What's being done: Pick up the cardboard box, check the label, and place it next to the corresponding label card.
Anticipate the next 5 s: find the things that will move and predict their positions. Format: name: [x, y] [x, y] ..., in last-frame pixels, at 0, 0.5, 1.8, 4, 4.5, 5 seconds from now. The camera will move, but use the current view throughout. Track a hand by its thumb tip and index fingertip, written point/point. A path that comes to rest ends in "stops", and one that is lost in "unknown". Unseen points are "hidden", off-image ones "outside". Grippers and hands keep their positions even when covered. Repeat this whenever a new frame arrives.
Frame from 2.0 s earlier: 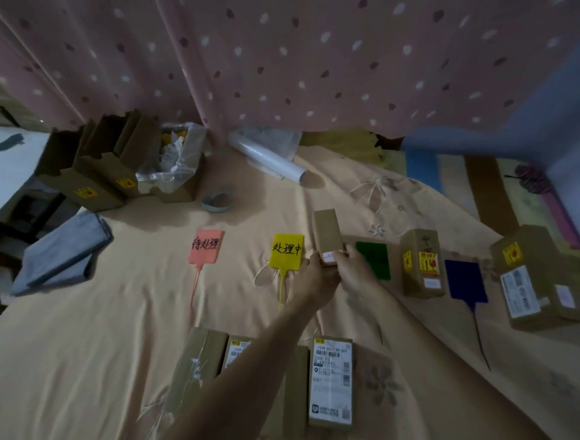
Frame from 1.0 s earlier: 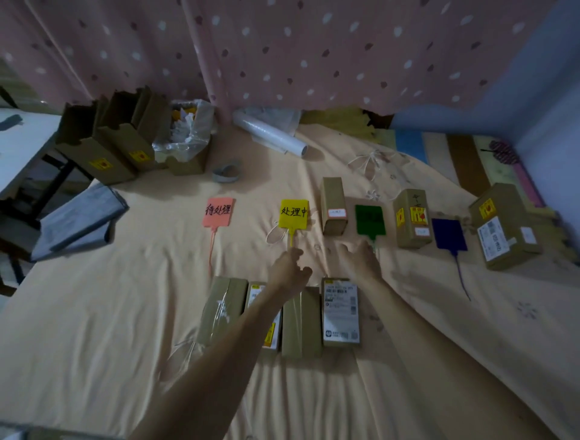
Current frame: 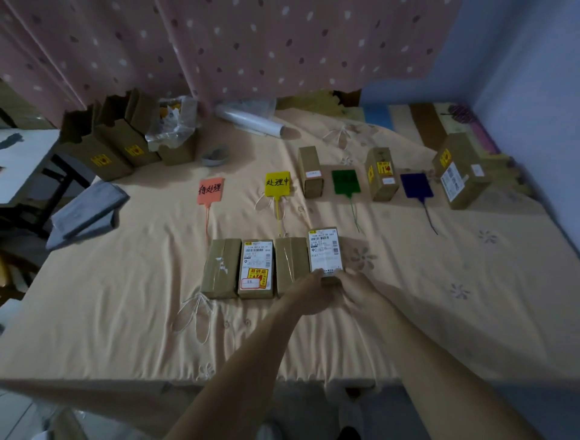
cardboard box with fragile sticker on narrow side: [325, 253] [323, 255] [342, 208] hidden hidden hidden
left hand: [332, 293]/[328, 283] [343, 287]/[326, 271] [391, 261]/[328, 226] unknown
right hand: [331, 278]/[321, 275] [328, 274]/[322, 272] [376, 248]/[342, 233] unknown

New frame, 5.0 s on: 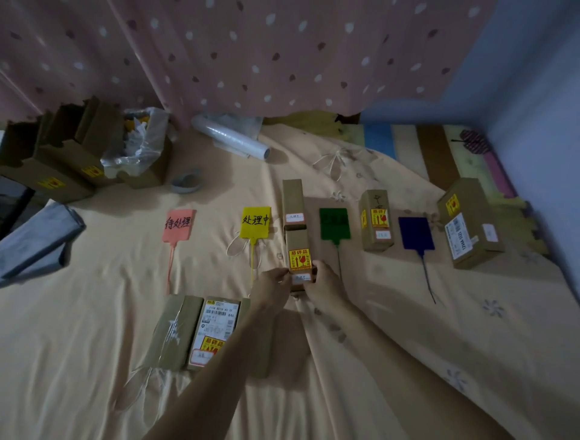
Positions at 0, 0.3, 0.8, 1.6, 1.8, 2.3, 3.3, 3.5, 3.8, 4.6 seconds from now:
taped cardboard box with small white label: [260, 349] [260, 349] [260, 349] [250, 389] [268, 410] outside outside outside outside [296, 357]

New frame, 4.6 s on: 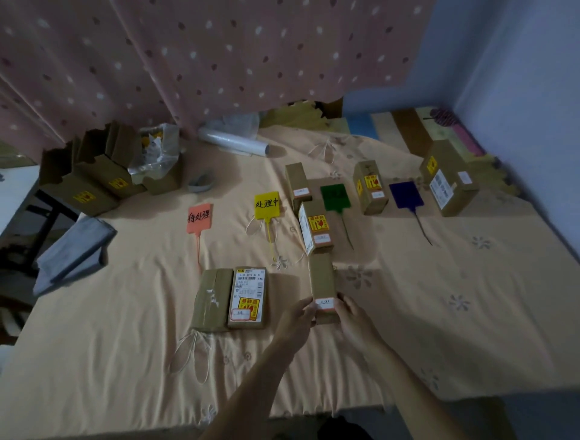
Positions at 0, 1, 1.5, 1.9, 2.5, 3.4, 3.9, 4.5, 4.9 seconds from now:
cardboard box with fragile sticker on shipping label: [247, 298] [247, 298] [247, 298] [250, 295] [254, 304] [230, 175] [223, 158] [373, 219] [456, 226]
left hand: [313, 307]/[324, 305] [296, 299]/[296, 291] [251, 312]/[251, 323] [237, 328]/[238, 323] [241, 331]/[243, 334] [174, 238]/[175, 205] [154, 234]/[155, 193] [346, 249]/[353, 227] [461, 235]/[463, 220]
right hand: [334, 299]/[332, 297] [336, 283]/[337, 276] [299, 307]/[294, 297] [252, 334]/[260, 330] [258, 316]/[260, 314] [240, 232]/[243, 204] [231, 232]/[231, 196] [403, 249]/[402, 239] [495, 239]/[488, 229]

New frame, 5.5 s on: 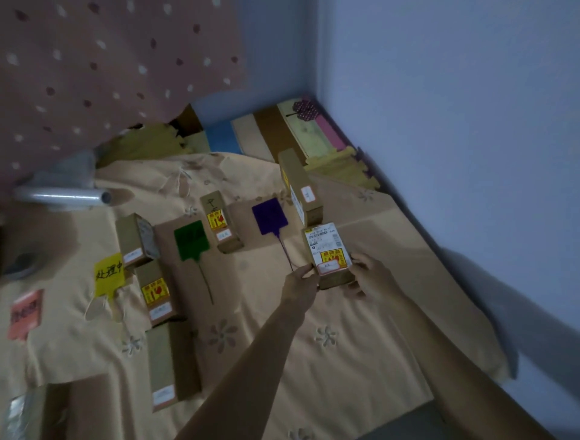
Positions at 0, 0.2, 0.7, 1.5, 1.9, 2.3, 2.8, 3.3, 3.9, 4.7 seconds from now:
cardboard box with handwriting and torn label marks: [36, 413] [36, 413] [36, 413] [36, 413] [36, 413] [43, 421] [45, 438] outside outside outside
left hand: [321, 276]/[323, 266] [325, 274]/[324, 259] [304, 279]/[306, 268] outside outside outside outside outside outside unknown
right hand: [351, 267]/[341, 258] [346, 267]/[339, 257] [354, 252]/[368, 247] outside/[41, 437] outside outside outside outside unknown

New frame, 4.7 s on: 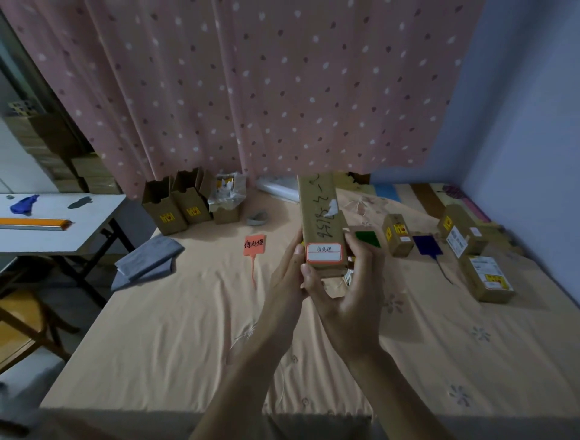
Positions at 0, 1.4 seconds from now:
cardboard box with handwriting and torn label marks: [323, 224] [278, 243]
left hand: [301, 247]/[315, 231] [272, 244]/[278, 236]
right hand: [310, 264]/[346, 234] [284, 240]/[282, 236]

